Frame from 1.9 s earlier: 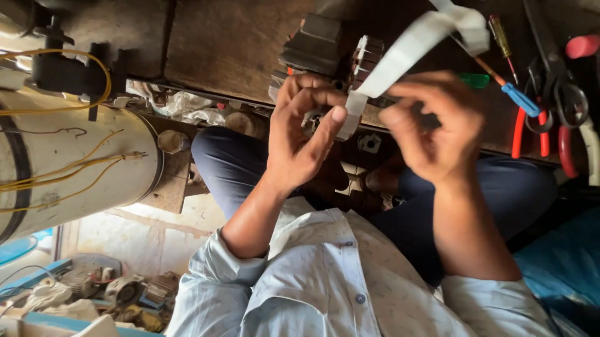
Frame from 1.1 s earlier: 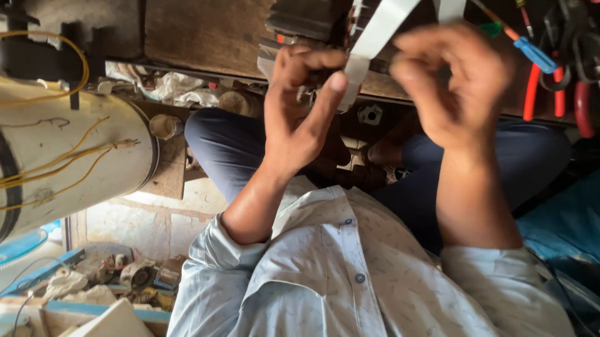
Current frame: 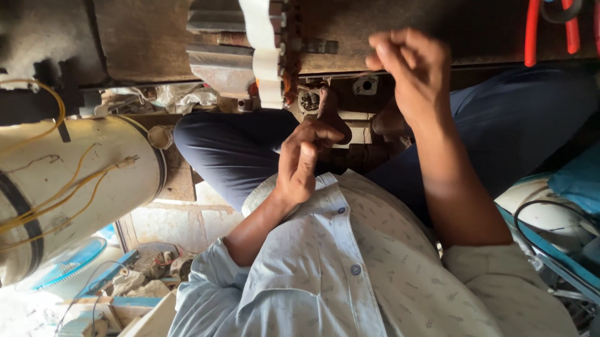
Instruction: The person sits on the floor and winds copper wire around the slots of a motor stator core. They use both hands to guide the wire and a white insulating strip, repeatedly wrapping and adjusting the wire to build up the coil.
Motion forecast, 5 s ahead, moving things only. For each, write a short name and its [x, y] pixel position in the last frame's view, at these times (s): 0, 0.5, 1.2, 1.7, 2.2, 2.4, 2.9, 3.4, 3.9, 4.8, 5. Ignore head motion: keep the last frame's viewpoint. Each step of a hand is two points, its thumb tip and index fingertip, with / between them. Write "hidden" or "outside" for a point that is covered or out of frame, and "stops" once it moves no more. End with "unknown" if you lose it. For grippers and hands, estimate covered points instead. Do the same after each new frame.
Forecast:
copper winding wire: [337, 75] [380, 77] hidden hidden hidden hidden hidden [329, 118] [336, 67] hidden hidden
brown cloth strip: hidden hidden hidden hidden hidden hidden [252, 7] outside stops
left hand: [308, 148]/[337, 138] [348, 150]/[356, 122] [291, 132]/[291, 93] [306, 101]/[264, 68] [278, 146]/[268, 131] [258, 68]/[250, 61] [283, 36]/[291, 4] [404, 238]/[420, 210] [268, 37]/[258, 28] [371, 140]/[384, 105] [368, 117]/[368, 100]
right hand: [381, 45]/[374, 42] [471, 134]/[465, 111] [546, 126]/[549, 118] unknown

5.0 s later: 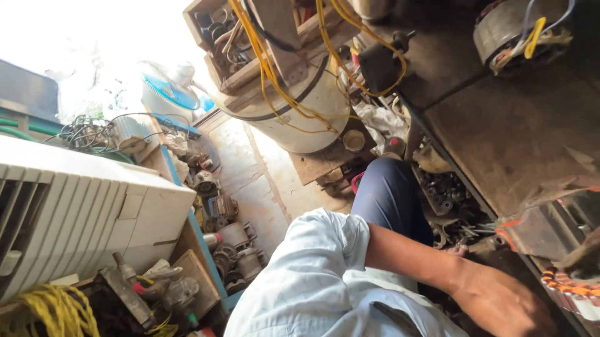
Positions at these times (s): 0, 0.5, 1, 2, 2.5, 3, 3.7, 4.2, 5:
copper winding wire: hidden hidden outside outside outside outside [577, 332] [577, 334] outside
left hand: outside outside outside [567, 313]/[576, 309] [599, 312]/outside outside [570, 266]/[569, 259] [563, 281]/[560, 275] outside
right hand: [538, 317]/[526, 301] [568, 322]/[557, 309] outside outside outside outside outside outside outside

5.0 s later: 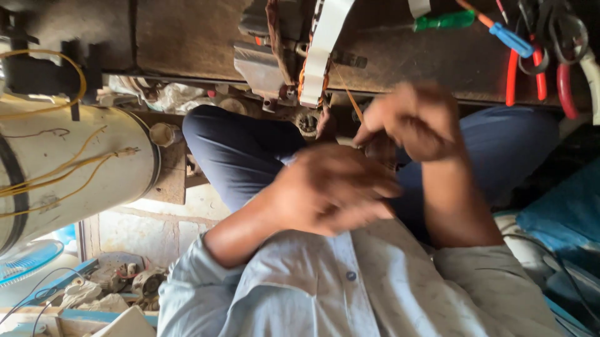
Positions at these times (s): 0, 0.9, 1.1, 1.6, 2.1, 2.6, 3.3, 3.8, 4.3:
copper winding wire: [354, 103] [395, 96] [420, 111] [400, 105] [348, 89] [389, 93] [363, 51] [375, 62] [400, 54]
left hand: [374, 182]/[380, 169] [289, 69]/[272, 50] [311, 90]/[241, 31] [315, 64]/[239, 4] [375, 146]/[373, 132] [375, 144]/[375, 126] [305, 43]/[301, 35] [309, 57]/[309, 46] [323, 52]/[321, 40]
right hand: [397, 122]/[388, 104] [474, 110]/[476, 103] [525, 148]/[531, 138] [484, 131]/[481, 127] [426, 95]/[405, 92] [431, 104]/[413, 101] [415, 70]/[406, 63] [441, 103]/[428, 98] [459, 74]/[444, 69]

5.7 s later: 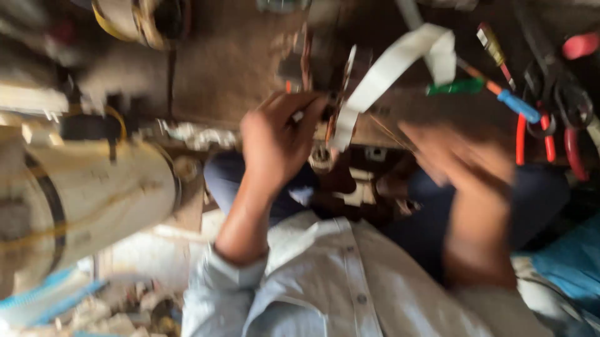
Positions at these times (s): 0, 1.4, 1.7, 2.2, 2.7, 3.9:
copper winding wire: [389, 133] [397, 155] [363, 124] [365, 118] [364, 117] [360, 157]
left hand: [330, 115]/[330, 109] [315, 122]/[312, 126] [326, 127]/[319, 140] [325, 117]/[319, 129] [323, 112]/[316, 112] [388, 207]/[384, 201]
right hand: [430, 148]/[415, 139] [411, 157]/[402, 129] [381, 132]/[372, 134] [388, 125]/[380, 129] [401, 140]/[390, 138] [412, 187]/[405, 190]

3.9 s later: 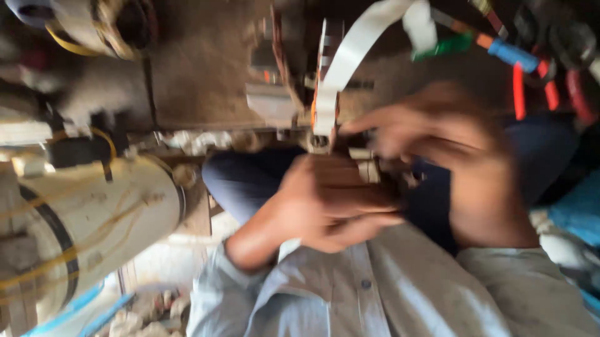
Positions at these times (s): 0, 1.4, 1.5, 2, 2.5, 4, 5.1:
copper winding wire: [345, 131] [350, 129] [348, 111] [348, 89] [346, 88] [394, 134] [353, 123]
left hand: [378, 177]/[374, 171] [336, 147]/[326, 155] [315, 110]/[309, 124] [309, 90]/[304, 115] [301, 95]/[296, 109] [316, 106]/[313, 117] [354, 163]/[347, 167]
right hand: [405, 154]/[397, 159] [400, 139]/[389, 136] [372, 107]/[366, 105] [371, 94]/[363, 94] [379, 100]/[374, 99] [430, 137]/[416, 133] [389, 121]/[376, 121]

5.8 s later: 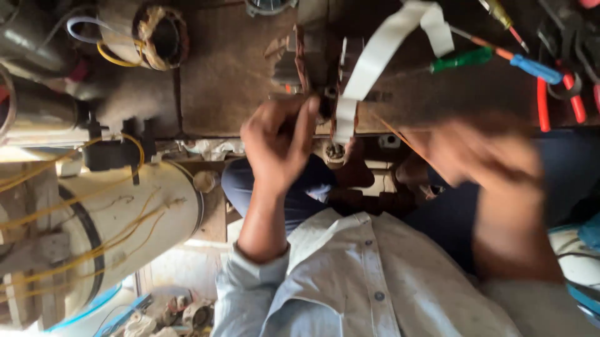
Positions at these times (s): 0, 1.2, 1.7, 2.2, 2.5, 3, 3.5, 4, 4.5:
copper winding wire: [398, 136] [372, 131] [394, 135] [418, 139] [435, 141] [427, 165] [403, 155] [421, 186] [368, 137]
left hand: [324, 112]/[322, 103] [387, 175]/[394, 160] [392, 167]/[401, 159] [396, 161]/[397, 150] [368, 135]/[370, 122] [361, 150]/[366, 143] [368, 179]/[373, 173] [377, 179]/[382, 163] [372, 185]/[371, 173]
right hand: [430, 148]/[411, 145] [444, 131]/[432, 126] [472, 102]/[467, 103] [466, 103]/[459, 100] [492, 161]/[476, 151] [475, 178]/[456, 167] [460, 179]/[440, 185] [431, 152]/[418, 146] [418, 148]/[405, 149]

